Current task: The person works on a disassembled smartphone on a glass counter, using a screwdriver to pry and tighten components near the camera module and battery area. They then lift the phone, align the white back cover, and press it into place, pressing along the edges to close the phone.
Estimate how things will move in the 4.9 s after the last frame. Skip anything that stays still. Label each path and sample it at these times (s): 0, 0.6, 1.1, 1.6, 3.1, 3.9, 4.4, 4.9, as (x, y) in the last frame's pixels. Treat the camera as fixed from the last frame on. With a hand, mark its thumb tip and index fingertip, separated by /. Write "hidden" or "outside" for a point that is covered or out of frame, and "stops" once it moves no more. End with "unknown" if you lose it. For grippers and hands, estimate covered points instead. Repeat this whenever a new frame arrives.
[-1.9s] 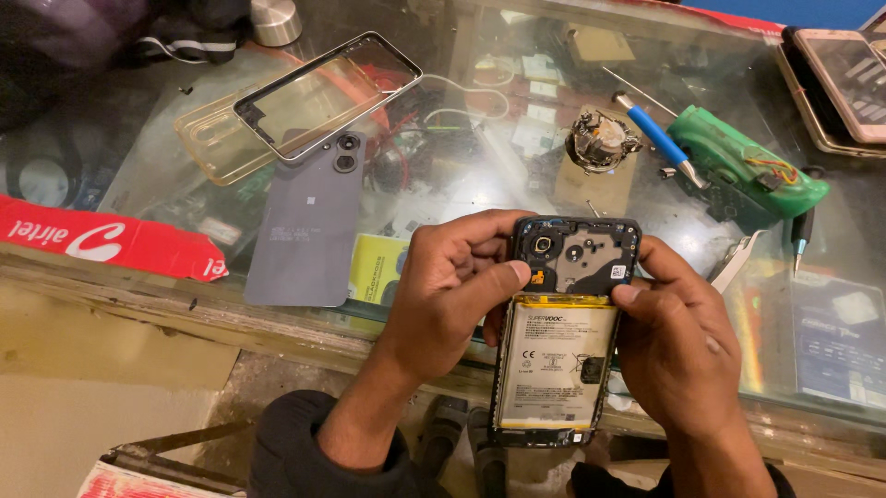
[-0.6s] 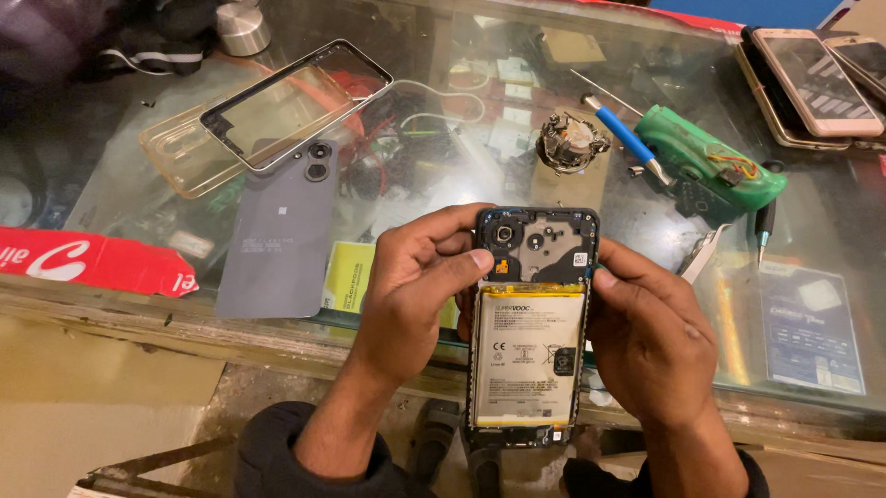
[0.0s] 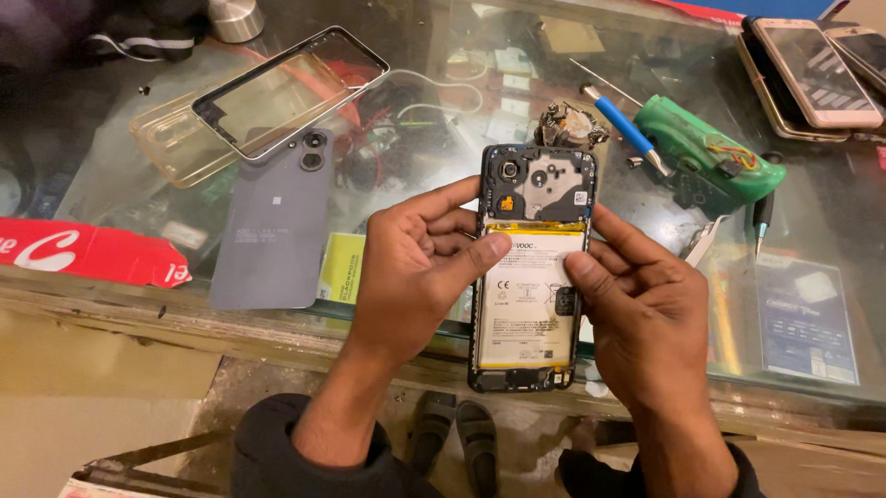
opened black smartphone with exposed battery: (530, 268) (531, 263) (531, 263) (525, 261) (550, 233) (546, 234) (535, 227) (530, 219)
left hand: (504, 240)/(502, 176) (485, 217)/(492, 165) (483, 214)/(490, 165) (471, 204)/(459, 152) (490, 232)/(497, 185) (466, 221)/(497, 188) (484, 223)/(486, 189) (479, 222)/(466, 187)
right hand: (580, 260)/(584, 207) (587, 259)/(581, 206) (587, 258)/(580, 203) (573, 282)/(583, 191) (595, 305)/(582, 202) (625, 282)/(585, 210) (626, 274)/(578, 210) (606, 306)/(617, 227)

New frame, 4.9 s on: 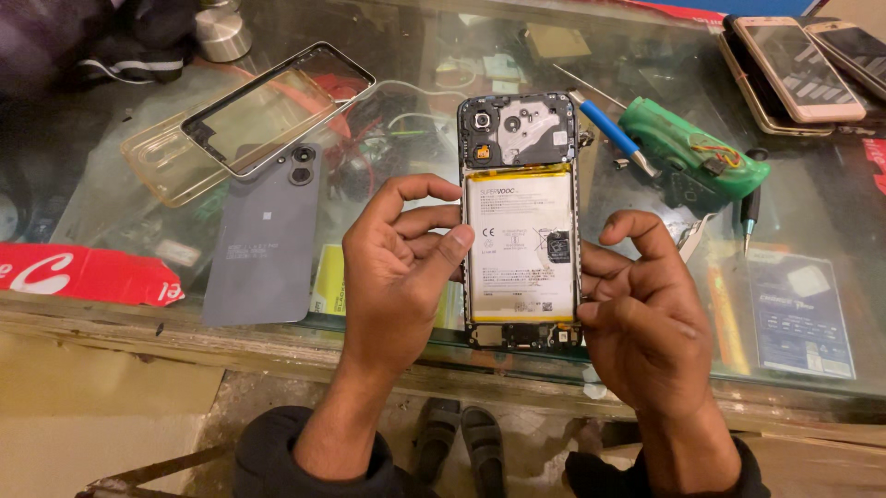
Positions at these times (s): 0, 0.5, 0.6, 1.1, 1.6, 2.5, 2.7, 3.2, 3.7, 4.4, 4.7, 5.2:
opened black smartphone with exposed battery: (519, 224) (519, 219) (519, 220) (521, 224) (523, 229) (525, 237) (526, 248) (528, 267) (522, 266) (520, 265) (520, 264) (528, 274)
left hand: (469, 229)/(455, 195) (468, 234)/(454, 193) (469, 236)/(454, 188) (469, 237)/(454, 180) (470, 241)/(457, 178) (468, 254)/(463, 189) (464, 260)/(460, 192) (462, 282)/(459, 212) (460, 276)/(456, 211) (462, 272)/(458, 211) (462, 274)/(458, 214) (472, 288)/(468, 226)
right hand: (599, 308)/(606, 229) (579, 300)/(603, 230) (581, 302)/(604, 230) (582, 291)/(607, 232) (588, 279)/(607, 222) (587, 287)/(592, 216) (589, 303)/(592, 225) (590, 326)/(597, 244) (585, 319)/(581, 239) (586, 313)/(574, 228) (583, 310)/(578, 224) (606, 254)/(571, 259)

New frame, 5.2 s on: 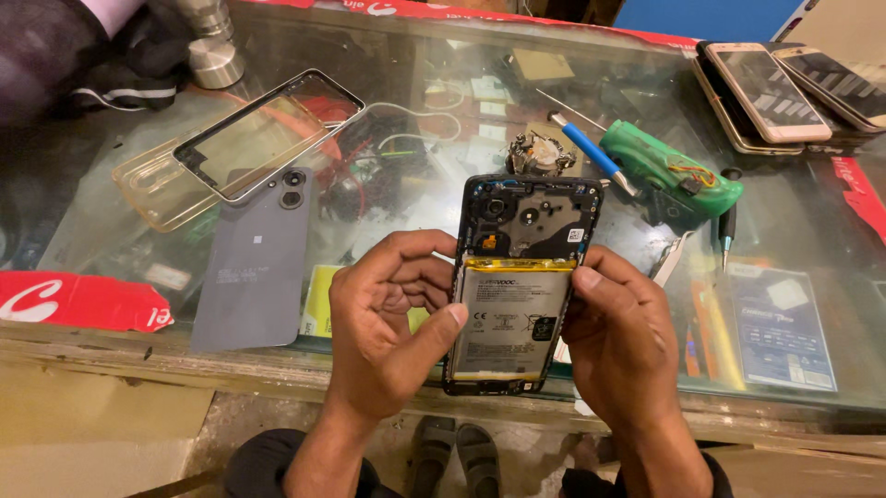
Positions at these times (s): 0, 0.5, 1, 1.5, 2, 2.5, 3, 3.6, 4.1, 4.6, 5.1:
opened black smartphone with exposed battery: (515, 292) (525, 306) (523, 303) (513, 278) (513, 266) (506, 268) (636, 271) (529, 286) (522, 267) (585, 253) (563, 253)
left hand: (460, 307)/(456, 247) (472, 316)/(480, 260) (471, 312)/(478, 256) (468, 283)/(467, 222) (476, 277)/(469, 213) (480, 264)/(466, 200) (467, 251)/(468, 201) (485, 268)/(492, 228) (489, 290)/(503, 214) (517, 319)/(546, 278) (544, 343)/(572, 304)
right hand: (591, 271)/(557, 276) (596, 293)/(556, 261) (591, 290)/(553, 255) (548, 284)/(541, 226) (546, 300)/(560, 217) (530, 304)/(535, 238) (660, 255)/(554, 231) (571, 264)/(551, 238) (504, 362)/(545, 216) (669, 325)/(555, 265) (631, 321)/(537, 272)

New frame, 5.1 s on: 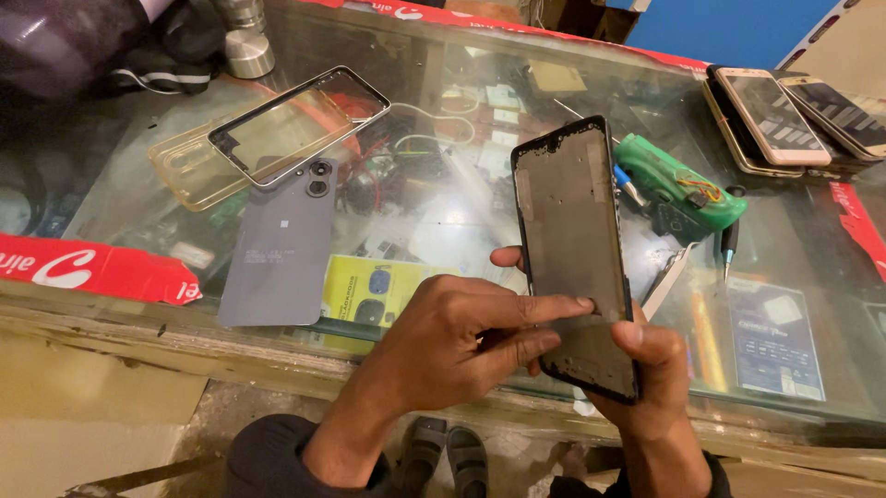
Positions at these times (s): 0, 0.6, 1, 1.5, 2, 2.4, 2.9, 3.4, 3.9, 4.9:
opened black smartphone with exposed battery: (574, 257) (516, 244) (531, 256) (541, 280) (537, 300) (534, 320) (529, 323) (521, 325) (519, 322) (513, 319)
left hand: (553, 342)/(583, 306) (479, 249)/(503, 216) (486, 257)/(503, 224) (521, 292)/(525, 263) (513, 274)/(523, 249) (500, 254)/(514, 256) (498, 237)/(504, 264) (497, 241)/(500, 251) (515, 257)/(505, 245) (508, 247)/(497, 215)
right hand: (637, 326)/(545, 276) (541, 301)/(559, 218) (563, 288)/(568, 244) (552, 314)/(566, 252) (553, 336)/(565, 272) (557, 352)/(561, 292) (552, 353)/(557, 299) (542, 357)/(544, 302) (535, 353)/(542, 293) (530, 348)/(534, 275)

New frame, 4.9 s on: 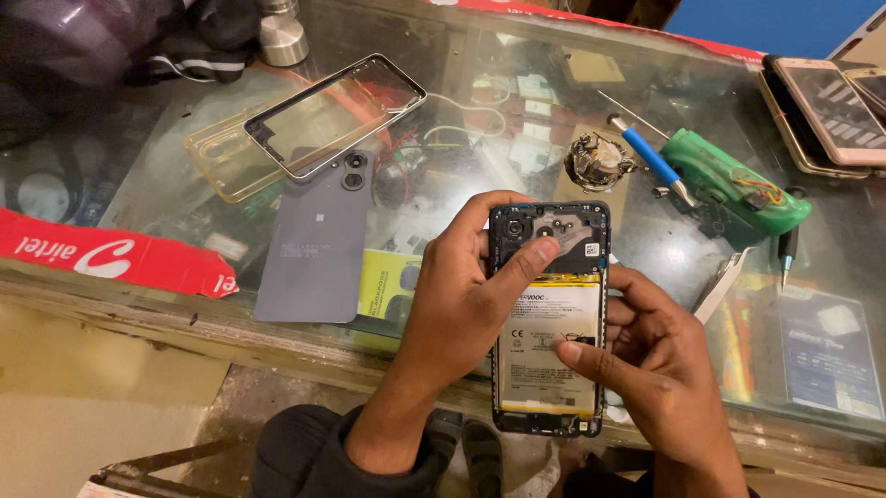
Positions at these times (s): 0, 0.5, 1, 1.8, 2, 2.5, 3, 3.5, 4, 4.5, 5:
opened black smartphone with exposed battery: (548, 320) (547, 320) (545, 313) (544, 315) (544, 317) (542, 340) (541, 348) (530, 353) (538, 337) (545, 311) (551, 303)
white phone back cover with grey inner side: (317, 234) (317, 234) (317, 234) (317, 234) (317, 234) (317, 234) (317, 234) (317, 234) (317, 234) (320, 250) (471, 272)
left hand: (548, 245)/(535, 210) (539, 242)/(529, 210) (534, 240)/(522, 202) (543, 247)/(524, 205) (544, 248)/(525, 206) (542, 249)/(539, 249) (537, 261)/(551, 261) (523, 263)/(532, 269) (525, 243)/(530, 210) (329, 343)/(334, 303) (389, 356)/(361, 330)
right hand: (564, 350)/(570, 274) (563, 346)/(568, 271) (560, 339)/(569, 263) (561, 343)/(582, 282) (562, 347)/(583, 289) (558, 373)/(580, 315) (549, 387)/(572, 324) (540, 393)/(529, 325) (549, 369)/(547, 292) (562, 323)/(572, 242) (571, 312)/(577, 245)

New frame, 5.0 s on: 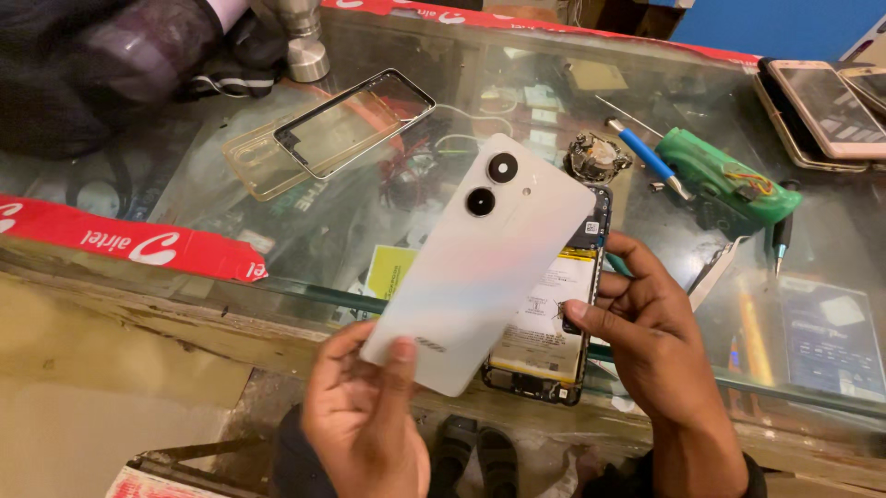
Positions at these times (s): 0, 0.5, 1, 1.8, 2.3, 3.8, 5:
opened black smartphone with exposed battery: (556, 297) (548, 302) (554, 282) (549, 307) (547, 316) (547, 321) (548, 365)
white phone back cover with grey inner side: (478, 266) (551, 301) (560, 283) (547, 313) (550, 324) (549, 326) (549, 367)
left hand: (403, 344)/(377, 320) (521, 374)/(487, 380) (535, 297)/(520, 241) (512, 255)/(521, 248) (514, 261)/(525, 259) (513, 261)/(525, 257) (539, 315)/(535, 317)
right hand: (575, 305)/(581, 242) (606, 280)/(594, 234) (609, 263)/(599, 225) (596, 291)/(588, 252) (596, 294)/(586, 263) (597, 299)/(586, 277) (614, 316)/(594, 307)

